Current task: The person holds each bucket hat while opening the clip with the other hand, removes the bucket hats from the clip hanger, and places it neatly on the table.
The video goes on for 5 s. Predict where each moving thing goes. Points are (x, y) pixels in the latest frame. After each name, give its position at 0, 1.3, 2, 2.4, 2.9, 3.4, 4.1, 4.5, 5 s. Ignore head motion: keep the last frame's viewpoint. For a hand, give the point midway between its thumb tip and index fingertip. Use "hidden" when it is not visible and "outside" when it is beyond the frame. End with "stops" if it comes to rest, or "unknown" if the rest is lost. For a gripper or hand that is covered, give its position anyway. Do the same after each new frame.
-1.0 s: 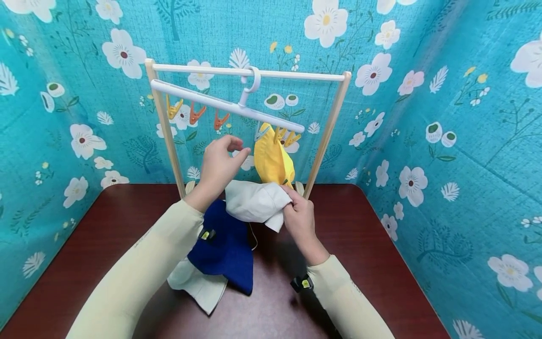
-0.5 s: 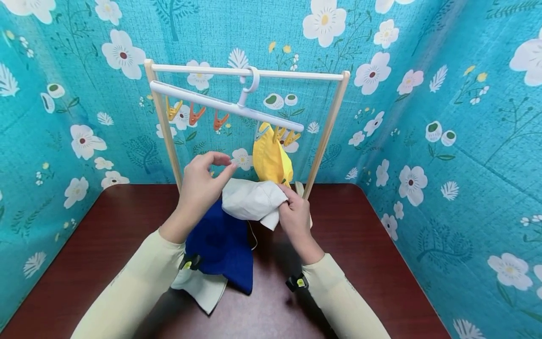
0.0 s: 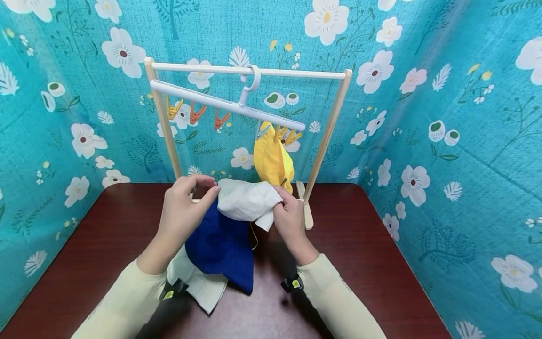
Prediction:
off-white bucket hat: (249, 202) (246, 214) (246, 219) (247, 222) (247, 223) (250, 225) (250, 225) (251, 216) (248, 220)
left hand: (221, 186) (222, 219) (224, 223) (226, 227) (229, 227) (224, 225) stops
right hand: (274, 190) (270, 206) (272, 216) (269, 225) (268, 237) (277, 236) (274, 245) (272, 240) (262, 248)

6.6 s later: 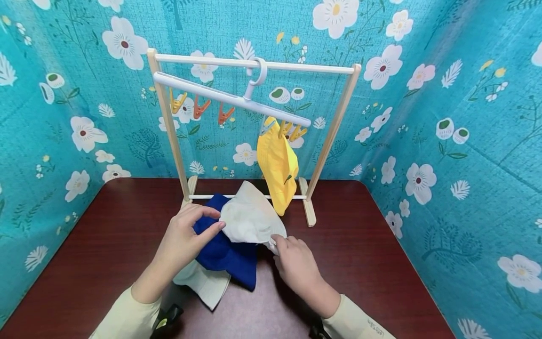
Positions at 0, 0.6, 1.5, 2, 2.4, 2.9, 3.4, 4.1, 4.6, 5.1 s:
off-white bucket hat: (252, 218) (254, 225) (255, 229) (253, 230) (255, 231) (274, 238) stops
left hand: (225, 221) (224, 221) (220, 218) (220, 218) (220, 218) (222, 219) (229, 223) (249, 206) (263, 185) (276, 167)
right hand: (279, 248) (278, 260) (282, 272) (280, 276) (280, 270) (289, 245) (301, 231) (304, 227) stops

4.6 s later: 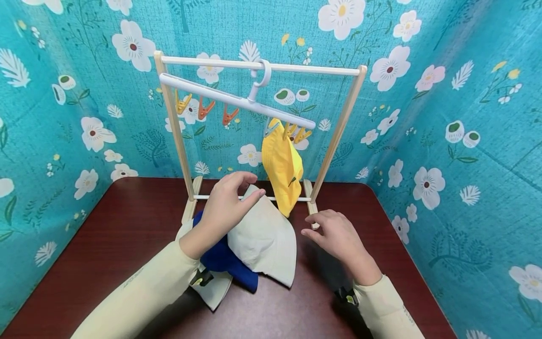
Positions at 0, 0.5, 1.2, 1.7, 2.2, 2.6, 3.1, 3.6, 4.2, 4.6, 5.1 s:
left hand: (265, 186) (279, 169) (291, 154) (295, 143) (295, 137) (296, 134) (296, 130) stops

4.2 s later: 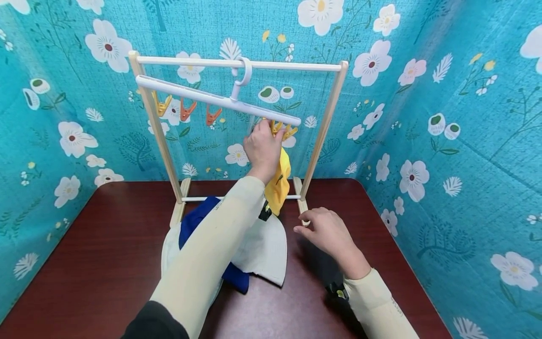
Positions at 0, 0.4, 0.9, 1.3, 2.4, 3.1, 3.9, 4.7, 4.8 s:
yellow bucket hat: (278, 180) (278, 180) (278, 180) (278, 180) (279, 177) (281, 177) (285, 175) (295, 180) (295, 180)
right hand: (302, 227) (302, 227) (300, 226) (295, 217) (285, 216) (285, 216) (301, 214) (314, 211) (314, 212)

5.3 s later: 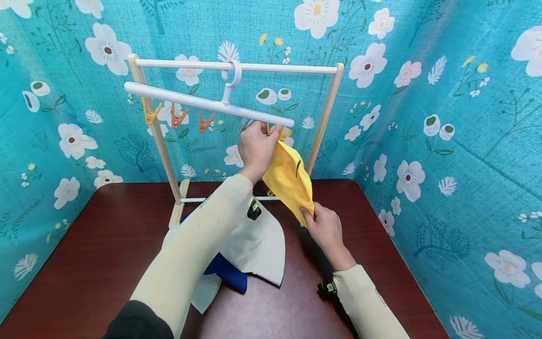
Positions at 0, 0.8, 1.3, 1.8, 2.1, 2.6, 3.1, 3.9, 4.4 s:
yellow bucket hat: (288, 179) (288, 179) (289, 179) (289, 179) (291, 179) (291, 180) (292, 182) (293, 185) (297, 186)
right hand: (310, 212) (312, 212) (312, 213) (312, 213) (314, 213) (317, 215) (318, 218) (321, 222) (324, 222)

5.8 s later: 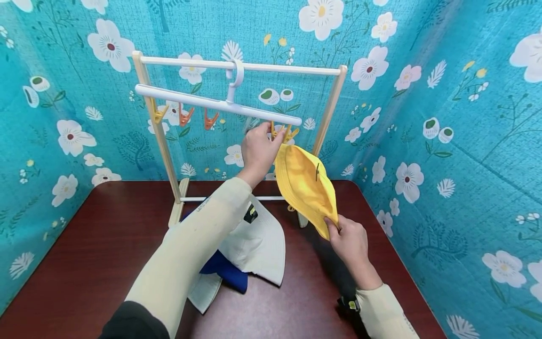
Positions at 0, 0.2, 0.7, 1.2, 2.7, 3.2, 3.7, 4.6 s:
left hand: (285, 131) (284, 131) (281, 133) (270, 145) (245, 178) (235, 192) (224, 206) (210, 220)

